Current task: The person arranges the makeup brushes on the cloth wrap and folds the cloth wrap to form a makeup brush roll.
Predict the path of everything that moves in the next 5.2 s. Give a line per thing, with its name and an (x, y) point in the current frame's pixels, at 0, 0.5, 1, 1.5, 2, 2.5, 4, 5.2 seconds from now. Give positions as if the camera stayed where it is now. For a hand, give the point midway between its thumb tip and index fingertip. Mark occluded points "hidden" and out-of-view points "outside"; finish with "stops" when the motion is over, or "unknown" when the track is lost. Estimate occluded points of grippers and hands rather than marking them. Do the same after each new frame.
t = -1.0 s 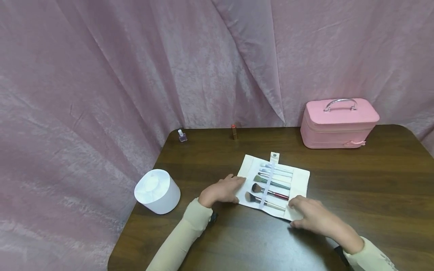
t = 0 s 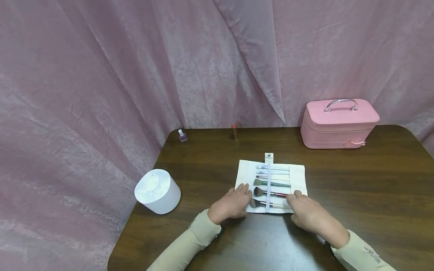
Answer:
white cloth makeup brush wrap: (271, 187) (271, 184) (272, 180) stops
left hand: (246, 202) (248, 200) (247, 198) (244, 185) (245, 177) (250, 176) (264, 184) (256, 185)
right hand: (289, 208) (288, 202) (289, 196) (289, 185) (286, 178) (285, 175) (282, 175) (276, 168)

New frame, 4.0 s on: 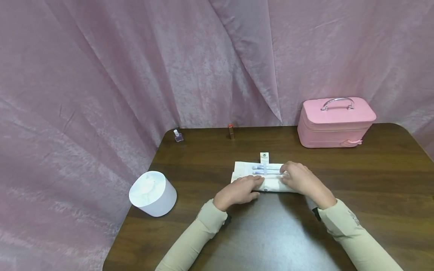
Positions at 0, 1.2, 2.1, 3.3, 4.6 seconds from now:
left hand: (260, 185) (252, 186) (252, 180) (252, 174) (251, 182)
right hand: (278, 176) (272, 168) (262, 156) (262, 161) (283, 183)

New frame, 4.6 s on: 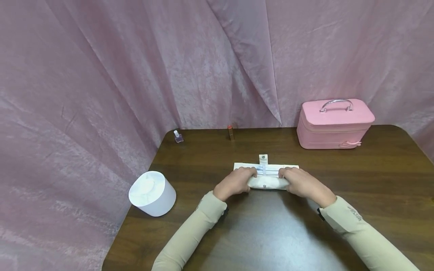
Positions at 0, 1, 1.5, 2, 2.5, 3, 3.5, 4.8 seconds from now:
left hand: (250, 182) (250, 168) (259, 177) unknown
right hand: (281, 183) (280, 170) (276, 168) (267, 176) (266, 161) (262, 164) (263, 168) unknown

